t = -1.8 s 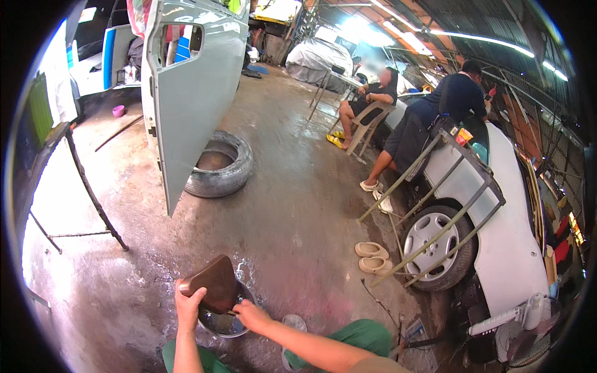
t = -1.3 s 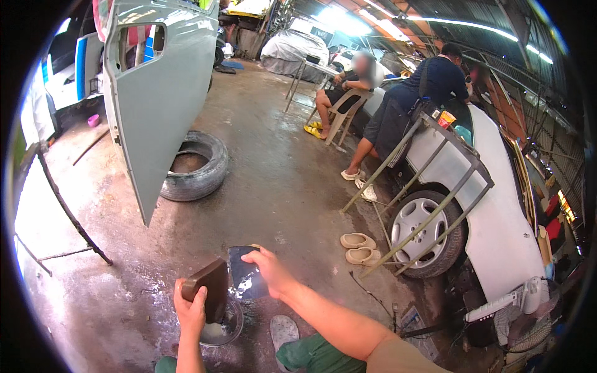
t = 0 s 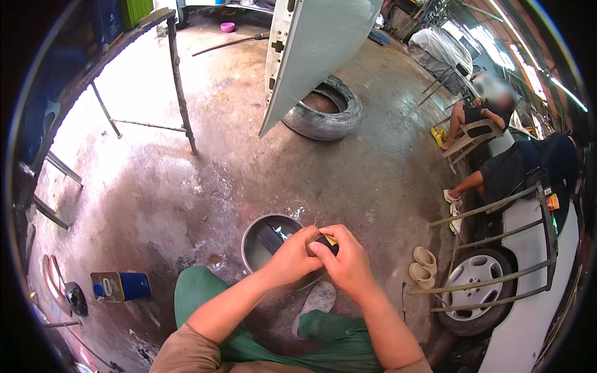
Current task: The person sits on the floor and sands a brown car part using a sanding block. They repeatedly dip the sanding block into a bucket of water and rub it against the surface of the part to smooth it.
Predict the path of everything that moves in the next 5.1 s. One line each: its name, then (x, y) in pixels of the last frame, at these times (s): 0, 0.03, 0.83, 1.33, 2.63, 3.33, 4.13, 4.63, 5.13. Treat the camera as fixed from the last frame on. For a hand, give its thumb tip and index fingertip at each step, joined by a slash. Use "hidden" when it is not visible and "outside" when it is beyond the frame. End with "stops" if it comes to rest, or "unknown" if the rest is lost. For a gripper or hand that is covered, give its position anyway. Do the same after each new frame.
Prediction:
brown car part: hidden hidden hidden hidden (327, 228) (318, 242) (295, 250) (299, 272) (309, 230)
sanding block with dark sandpaper: (326, 244) (328, 245) (338, 252) (336, 260) (346, 235) (352, 226) (313, 251) (294, 253) (293, 258)
left hand: (327, 259)/(323, 242) (328, 259)/(324, 242) (316, 273)/(321, 255) (317, 285)/(328, 268) (321, 260)/(320, 245) (317, 263)/(309, 244) (271, 213)/(301, 224) (272, 212)/(300, 227) (272, 210)/(304, 228)
right hand: (317, 242)/(326, 233) (317, 243)/(326, 234) (327, 254)/(326, 246) (324, 263)/(336, 254) (355, 244)/(345, 216) (358, 230)/(355, 209) (319, 257)/(310, 235) (304, 257)/(295, 233) (303, 262)/(293, 240)

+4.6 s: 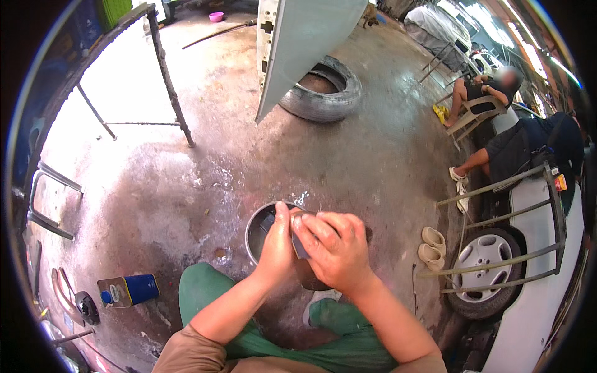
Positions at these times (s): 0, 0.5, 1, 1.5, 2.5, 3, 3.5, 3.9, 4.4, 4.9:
brown car part: (306, 266) (314, 219) (307, 231) (323, 224) (364, 228) (325, 249) (319, 239) (324, 253) (313, 250) (314, 242)
sanding block with dark sandpaper: (299, 245) (298, 251) (347, 208) (356, 208) (399, 210) (348, 230) (345, 227) (341, 230) (331, 233) (337, 225)
left hand: (273, 202)/(304, 216) (272, 201)/(309, 218) (257, 206)/(272, 210) (284, 255)/(290, 239) (307, 246)/(289, 199) (334, 269)/(332, 240) (331, 244)/(327, 227) (337, 250)/(332, 230) (324, 243)/(322, 222) (327, 249)/(322, 239)
right hand: (310, 249)/(299, 225) (310, 254)/(297, 232) (350, 217)/(349, 191) (356, 216)/(356, 193) (378, 222)/(384, 199) (337, 258)/(334, 223) (342, 232)/(346, 212) (335, 236)/(338, 212) (324, 235)/(335, 214) (330, 226)/(336, 219)

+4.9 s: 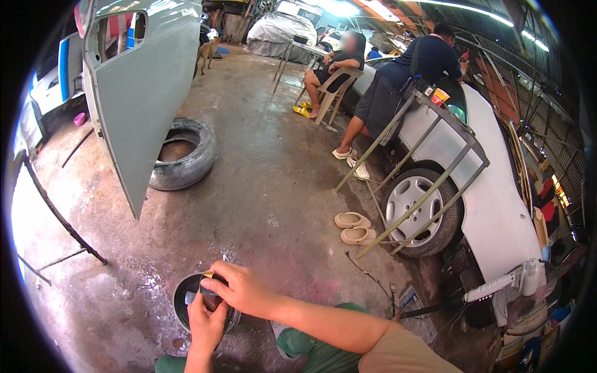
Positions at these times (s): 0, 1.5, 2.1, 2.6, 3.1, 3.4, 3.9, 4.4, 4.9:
brown car part: (212, 300) (203, 299) (217, 281) (200, 272) (201, 260) (205, 272) (204, 261) (186, 271) (165, 273)
sanding block with dark sandpaper: (213, 279) (213, 269) (235, 241) (210, 286) (203, 286) (223, 251) (205, 283) (212, 295) (215, 277)
left hand: (225, 300)/(217, 294) (216, 305)/(196, 286) (230, 307)/(214, 283) (215, 304)/(192, 276) (172, 298)/(193, 272) (194, 301)/(199, 273) (179, 293)/(195, 274) (150, 291)/(170, 271) (124, 293)/(139, 269)
right hand: (206, 283)/(212, 274) (199, 279)/(214, 264) (221, 245)/(227, 245) (196, 295)/(205, 281) (191, 293)/(203, 280) (208, 257)/(217, 250) (194, 289)/(207, 277) (203, 304)/(214, 284) (208, 288)/(215, 261)

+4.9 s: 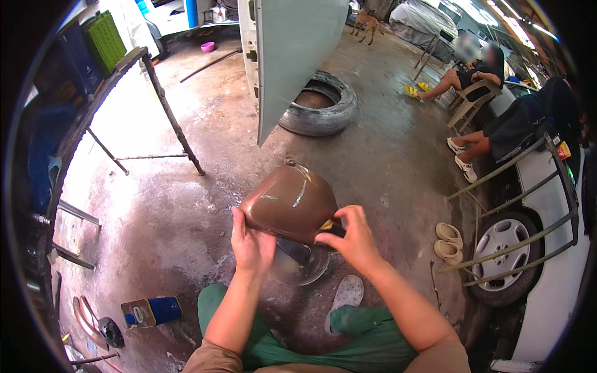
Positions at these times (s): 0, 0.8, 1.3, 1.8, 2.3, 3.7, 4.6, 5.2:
brown car part: (289, 204) (313, 225) (248, 211) (269, 223) (307, 237) (307, 245) (321, 244) (316, 248)
sanding block with dark sandpaper: (332, 228) (359, 219) (299, 253) (308, 255) hidden hidden hidden hidden
left hand: (232, 207)/(261, 190) (286, 254)/(294, 235) (245, 233)/(249, 223) (264, 232)/(267, 225) (292, 251)/(295, 248) (295, 245)/(296, 242) (301, 259)/(295, 244) (298, 255)/(298, 241)
right hand: (320, 236)/(340, 213) (352, 219)/(362, 203) (298, 260)/(300, 251) (310, 257)/(315, 251) (289, 264)/(298, 242) (325, 228)/(329, 220) (290, 236)/(294, 224) (302, 246)/(300, 233)

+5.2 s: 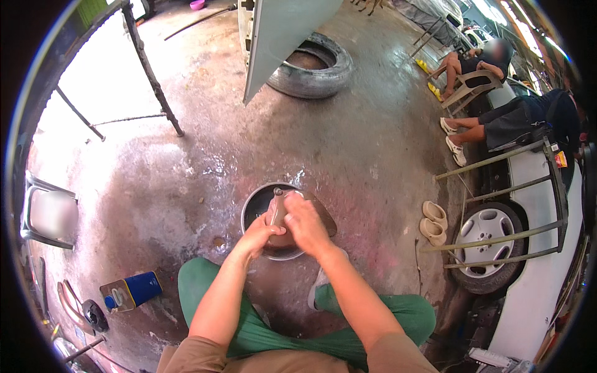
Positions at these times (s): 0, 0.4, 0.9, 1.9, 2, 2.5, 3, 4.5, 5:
brown car part: (303, 219) (307, 217) (295, 223) (302, 220) (292, 220) (303, 219) (306, 216) (312, 195) (355, 194)
sanding block with dark sandpaper: hidden hidden hidden hidden hidden hidden hidden (377, 204) (405, 206)
left hand: (284, 227)/(284, 211) (287, 230)/(287, 214) (279, 212)/(290, 216) (271, 213)/(283, 215) (271, 214)/(282, 217) (270, 216)/(281, 214) (276, 218)/(283, 217) (269, 200)/(274, 188) (289, 202)/(292, 200)
right hand: (289, 217)/(287, 201) (283, 224)/(280, 205) (310, 200)/(318, 189) (271, 256)/(273, 230) (284, 233)/(290, 209) (266, 241)/(277, 216) (282, 232)/(296, 214) (376, 178)/(367, 182) (405, 179)/(392, 177)

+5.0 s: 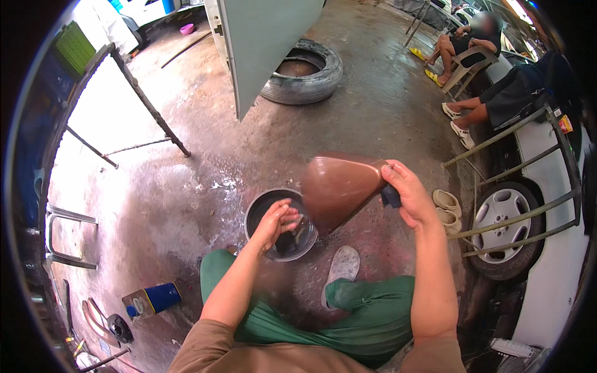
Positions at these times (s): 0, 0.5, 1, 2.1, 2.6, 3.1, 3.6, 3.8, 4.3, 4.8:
brown car part: (338, 189) (357, 204) (355, 171) (321, 217) (325, 228) (308, 207) (246, 189) (223, 191) (253, 207) (291, 235)
sanding block with dark sandpaper: (391, 196) (378, 208) (367, 194) (373, 199) (377, 204) (373, 200) (313, 221) (288, 223) (318, 208) (293, 194)
left hand: (287, 206)/(291, 203) (289, 203)/(292, 204) (348, 161)/(352, 150) (295, 220)/(293, 212) (299, 244)/(308, 215) (291, 227)/(292, 201) (237, 206)/(231, 186) (219, 214)/(211, 191) (239, 223)/(234, 191) (278, 249)/(280, 206)
right hand: (385, 168)/(375, 168) (371, 184)/(368, 187) (361, 171)/(358, 166) (366, 173)/(357, 180) (369, 183)/(356, 189) (366, 195)/(363, 184) (316, 226)/(310, 214) (291, 233)/(290, 217) (325, 207)/(321, 197) (305, 226)/(281, 206)

